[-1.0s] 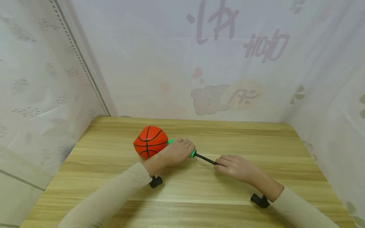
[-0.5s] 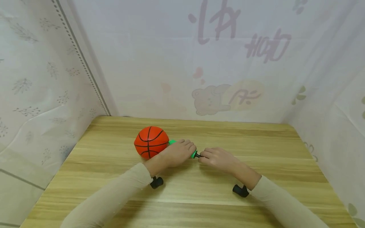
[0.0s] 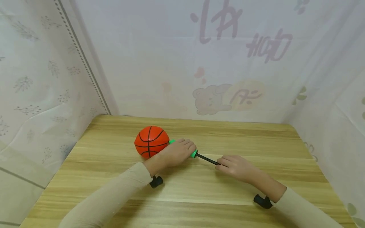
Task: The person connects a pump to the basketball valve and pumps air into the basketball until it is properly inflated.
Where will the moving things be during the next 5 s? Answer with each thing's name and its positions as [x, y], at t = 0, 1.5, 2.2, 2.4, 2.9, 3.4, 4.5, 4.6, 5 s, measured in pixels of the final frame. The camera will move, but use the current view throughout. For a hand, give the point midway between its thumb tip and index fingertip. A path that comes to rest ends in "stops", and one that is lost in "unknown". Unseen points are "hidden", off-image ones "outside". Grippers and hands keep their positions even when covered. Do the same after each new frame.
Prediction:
right hand: [213, 168] [217, 171] [203, 161] [199, 160] [219, 168] [211, 164] [221, 169] [219, 168] [201, 160]

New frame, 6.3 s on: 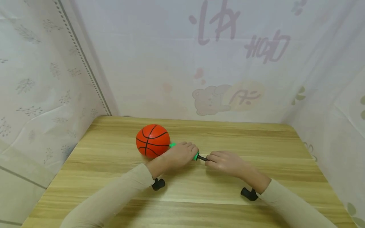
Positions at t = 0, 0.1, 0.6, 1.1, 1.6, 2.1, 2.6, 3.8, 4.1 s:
right hand: [204, 164] [200, 163] [213, 168] [213, 167] [199, 160] [218, 169] [208, 163] [212, 166] [199, 159]

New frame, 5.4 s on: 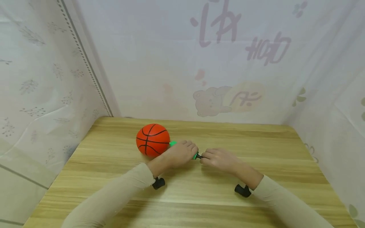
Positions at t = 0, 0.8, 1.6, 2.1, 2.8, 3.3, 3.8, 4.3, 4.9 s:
right hand: [200, 162] [217, 172] [198, 162] [218, 168] [196, 159] [218, 166] [203, 163] [202, 163] [214, 169]

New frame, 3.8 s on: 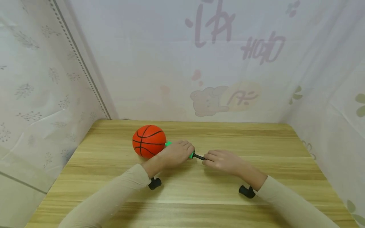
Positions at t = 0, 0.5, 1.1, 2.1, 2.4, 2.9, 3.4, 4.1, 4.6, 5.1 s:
right hand: [201, 163] [201, 163] [212, 169] [211, 169] [216, 170] [201, 163] [200, 163] [206, 165] [195, 161] [215, 168]

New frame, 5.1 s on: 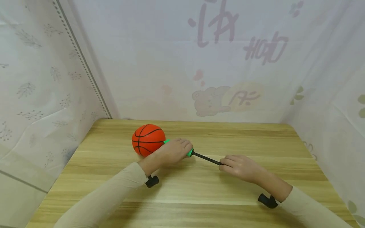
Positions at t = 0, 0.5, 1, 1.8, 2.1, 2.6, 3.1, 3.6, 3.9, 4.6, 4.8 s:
right hand: [217, 168] [197, 162] [207, 168] [198, 162] [195, 160] [216, 170] [206, 164] [196, 158] [197, 158] [201, 162] [212, 168]

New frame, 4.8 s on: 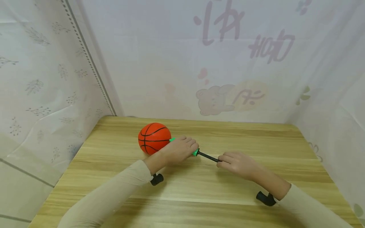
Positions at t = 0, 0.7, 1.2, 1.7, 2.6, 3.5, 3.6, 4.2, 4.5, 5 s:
small orange basketball: [155, 139] [154, 140] [154, 139] [155, 139] [158, 141] [169, 145] stops
green hand pump with black plunger: [187, 148] [187, 146] [187, 147] [189, 147] [191, 150] [203, 152] [204, 151] [202, 154] [201, 154] [199, 154]
left hand: [190, 152] [191, 152] [191, 153] [192, 153] [195, 155] [175, 147] stops
right hand: [215, 166] [205, 159] [207, 161] [222, 166] [205, 159] [218, 159] [217, 160] [209, 153] [189, 148] [181, 152]

